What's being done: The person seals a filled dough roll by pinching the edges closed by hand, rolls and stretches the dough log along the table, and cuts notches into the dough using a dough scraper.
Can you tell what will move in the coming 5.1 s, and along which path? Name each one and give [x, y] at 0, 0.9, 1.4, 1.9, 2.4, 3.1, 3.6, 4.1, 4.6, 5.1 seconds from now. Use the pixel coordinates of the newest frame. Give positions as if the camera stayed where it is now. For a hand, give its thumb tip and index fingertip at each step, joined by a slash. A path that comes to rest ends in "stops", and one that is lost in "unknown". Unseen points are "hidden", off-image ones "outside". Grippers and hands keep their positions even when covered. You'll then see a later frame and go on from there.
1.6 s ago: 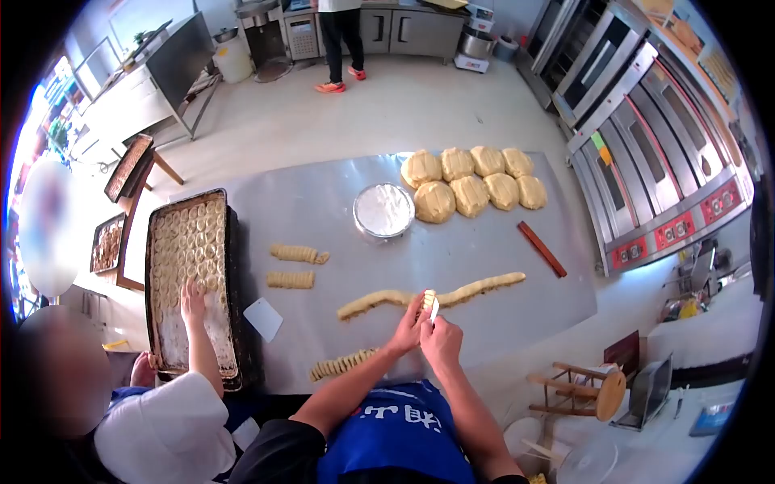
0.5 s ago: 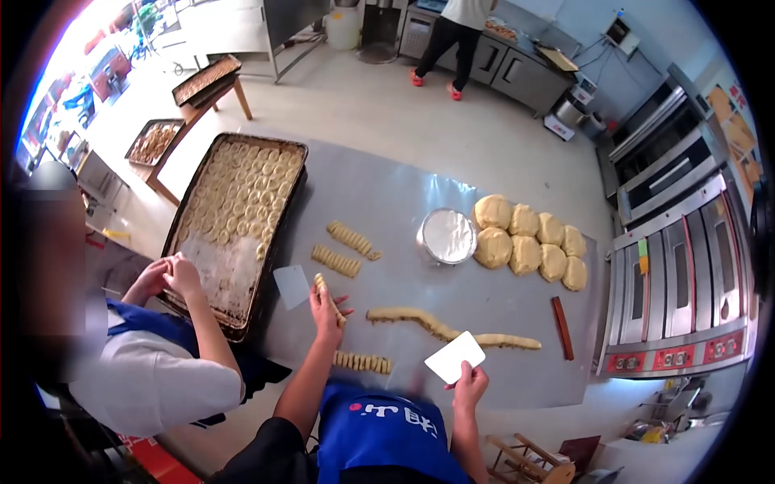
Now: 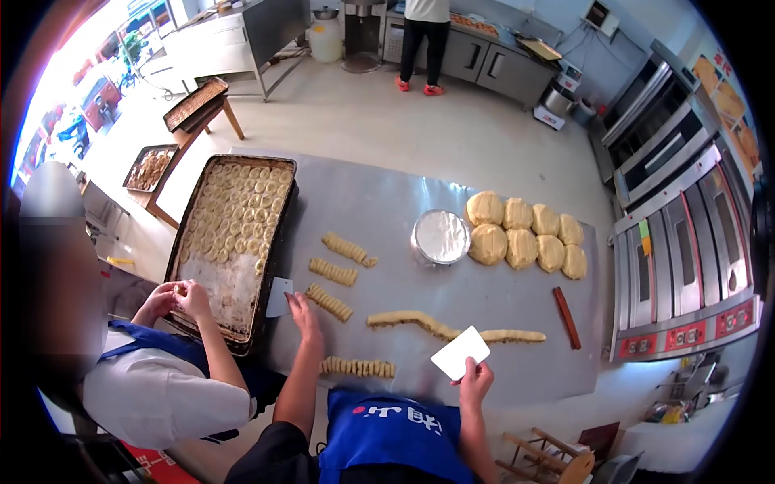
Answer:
white plastic dough scraper: [460, 352] [476, 361] [429, 388] [388, 400] [375, 370] [408, 362] [465, 358] [467, 367] [387, 377] [339, 359]
sliced dough roll section: [372, 368] [372, 368] [372, 368] [372, 368] [375, 354] [410, 338] [383, 281] [353, 224] stops
short sliced dough roll section: [335, 365] [335, 365] [335, 365] [335, 365] [335, 365] [335, 365] [335, 365] [335, 365] [335, 365] [331, 347]
left hand: [296, 293]/[289, 290] [348, 333]/[351, 330] [322, 361]/[318, 353] [337, 380]/[331, 350] [341, 373]/[332, 344] [415, 347]/[415, 328] [363, 261]/[384, 263] [347, 230]/[324, 235] [310, 369]/[308, 365] [332, 348]/[333, 347]
right hand: [471, 357]/[464, 366] [482, 368]/[475, 373] [438, 392]/[435, 394] [391, 403]/[389, 408] [379, 371]/[376, 373] [407, 363]/[407, 373] [480, 363]/[474, 367] [483, 370]/[476, 371] [393, 378]/[398, 384] [339, 363]/[349, 369]

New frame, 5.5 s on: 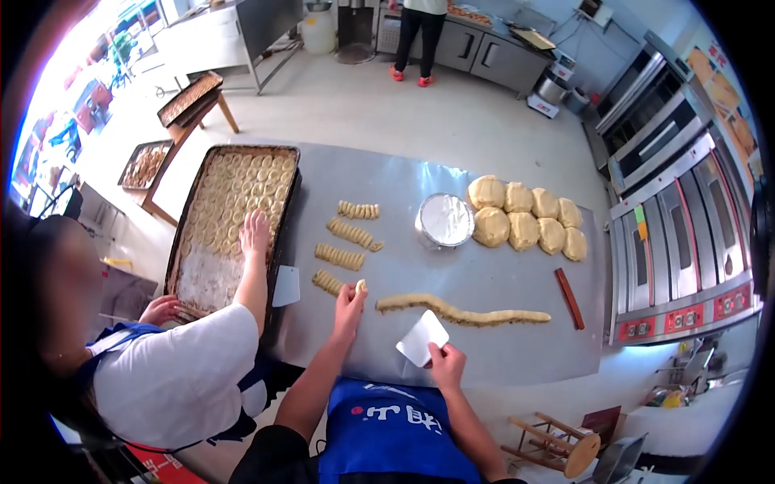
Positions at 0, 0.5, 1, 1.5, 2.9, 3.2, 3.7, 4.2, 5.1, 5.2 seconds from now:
white plastic dough scraper: [423, 338] [458, 351] [452, 339] [472, 349] [536, 345] [525, 340] [460, 335] [404, 325] [478, 261] [478, 261]
short sliced dough roll section: [361, 287] [367, 263] [367, 263] [367, 263] hidden hidden hidden hidden hidden hidden
left hand: [364, 292]/[361, 287] [403, 307]/[395, 289] [415, 326]/[412, 315] [427, 341]/[426, 337] [479, 353]/[478, 345] [464, 354]/[461, 345] [435, 353]/[433, 345] [417, 357]/[415, 350] [407, 310]/[400, 284] [403, 306]/[399, 289]
right hand: [430, 345]/[433, 354] [470, 358]/[465, 365] [466, 345]/[460, 351] [487, 354]/[488, 352] [546, 341]/[548, 339] [534, 331]/[536, 331] [470, 331]/[475, 330] [411, 323]/[417, 319] [438, 308]/[447, 278] [432, 312]/[436, 283]

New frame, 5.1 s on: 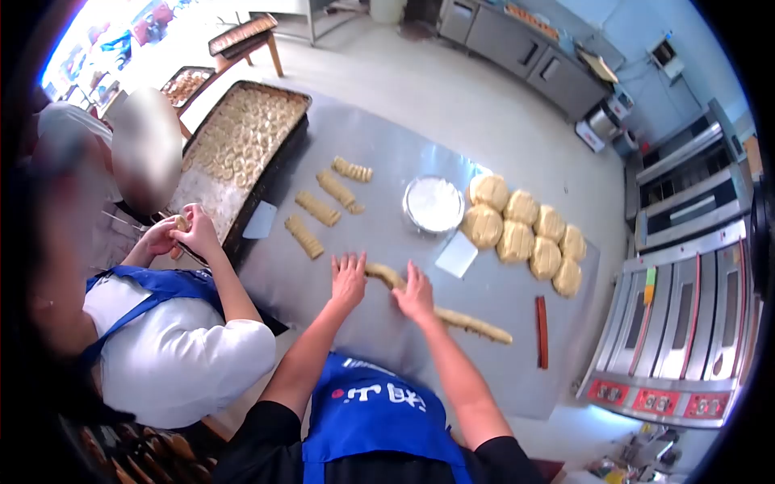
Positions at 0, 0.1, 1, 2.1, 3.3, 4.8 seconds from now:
long filled dough log: [421, 305] [416, 301] [414, 325] [431, 322] [451, 334] [404, 340]
left hand: [364, 280]/[364, 252] [362, 275]/[362, 257] [435, 339]/[447, 304] [453, 369]/[463, 349] [467, 374]/[481, 345] [377, 354]/[374, 329]
right hand: [394, 289]/[412, 261] [389, 291]/[401, 263] [446, 330]/[455, 306] [467, 366]/[477, 350] [489, 373]/[507, 353] [416, 358]/[426, 331]

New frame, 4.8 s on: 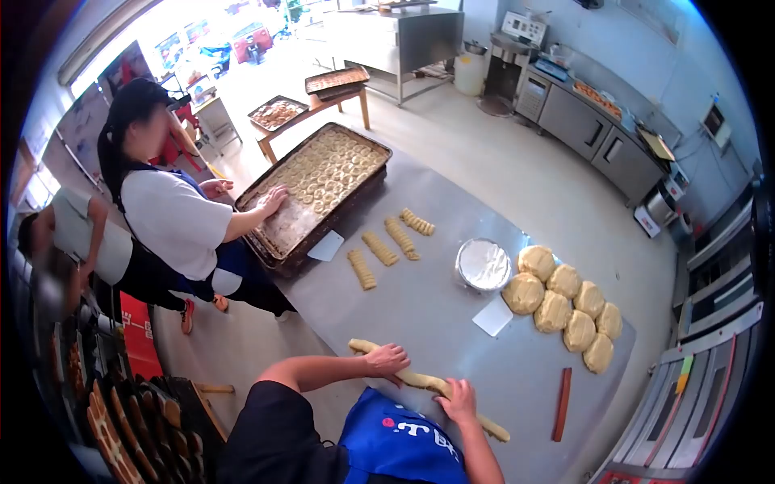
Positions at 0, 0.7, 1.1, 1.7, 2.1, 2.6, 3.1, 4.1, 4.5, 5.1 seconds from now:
long filled dough log: [426, 381] [432, 382] [450, 387] [464, 400] stops
left hand: [398, 387]/[402, 363] [475, 424]/[490, 399] [484, 418]/[492, 409] [495, 437]/[505, 429] [504, 439]/[510, 434] [510, 438]/[515, 431] [512, 439]/[518, 433] [505, 437]/[507, 430] [503, 434]/[510, 427] [501, 433]/[501, 429]
right hand: [433, 401]/[449, 377] [488, 427]/[505, 416] [499, 427]/[509, 419] [506, 440]/[520, 432] [503, 442]/[509, 437] [511, 443]/[515, 442] [508, 442]/[516, 436] [512, 439]/[521, 430] [507, 439]/[511, 434] [501, 437]/[509, 428]

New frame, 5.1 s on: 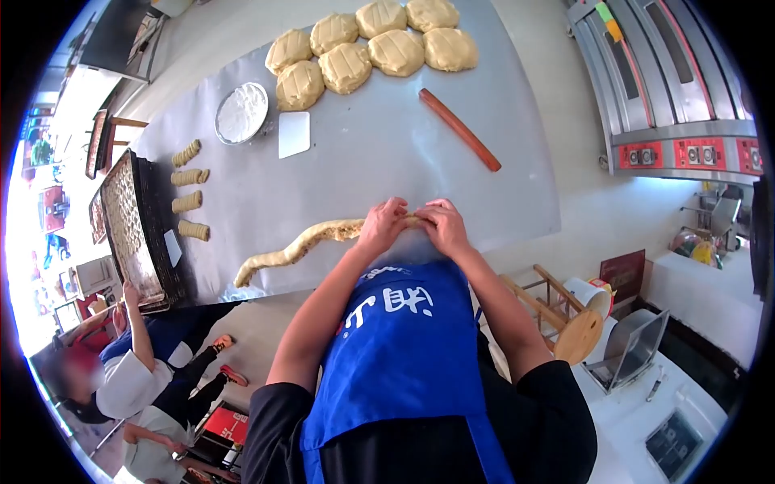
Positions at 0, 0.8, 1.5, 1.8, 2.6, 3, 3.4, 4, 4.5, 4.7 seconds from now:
long filled dough log: [337, 230] [334, 230] [327, 231] [323, 231] [315, 234] [303, 247] [302, 244] [314, 235] [307, 238] [307, 235]
left hand: [411, 222]/[407, 217] [402, 229]/[398, 224] [384, 225]/[383, 215] [381, 228]/[379, 216] [369, 225]/[367, 209] [351, 242]/[328, 202] [350, 232]/[343, 218] [368, 225]/[367, 222] [346, 232]/[340, 224] [347, 226]/[344, 218]
right hand: [420, 223]/[418, 208] [409, 228]/[406, 220] [393, 227]/[391, 218] [388, 225]/[390, 221] [380, 228]/[379, 225] [366, 244]/[358, 217] [367, 240]/[357, 215] [373, 224]/[376, 223] [365, 223]/[361, 210] [357, 226]/[354, 216]

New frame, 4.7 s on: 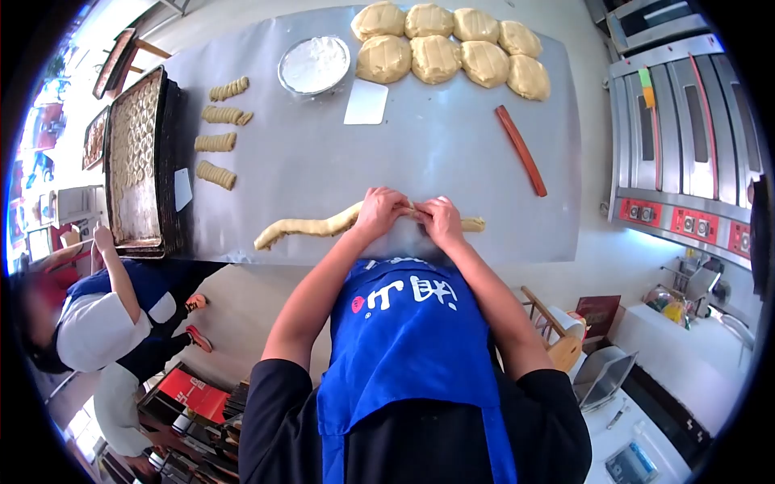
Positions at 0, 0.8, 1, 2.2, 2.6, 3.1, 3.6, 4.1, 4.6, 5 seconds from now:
long filled dough log: [361, 211] [389, 207] [387, 207] [378, 207] [357, 201] [360, 212] stops
left hand: [406, 211]/[405, 202] [395, 223]/[396, 209] [449, 226]/[451, 216] [362, 236]/[334, 209] [347, 212]/[329, 192] [359, 223]/[353, 197] [387, 209]/[384, 199] [392, 212]/[391, 202] [394, 208]/[393, 198] [398, 206]/[396, 193]
right hand: [417, 214]/[415, 203] [468, 221]/[466, 216] [466, 223]/[466, 217] [429, 222]/[434, 191] [381, 214]/[375, 185] [387, 216]/[386, 196] [398, 215]/[396, 198] [399, 208]/[397, 199] [406, 208]/[406, 197] [400, 209]/[400, 201]

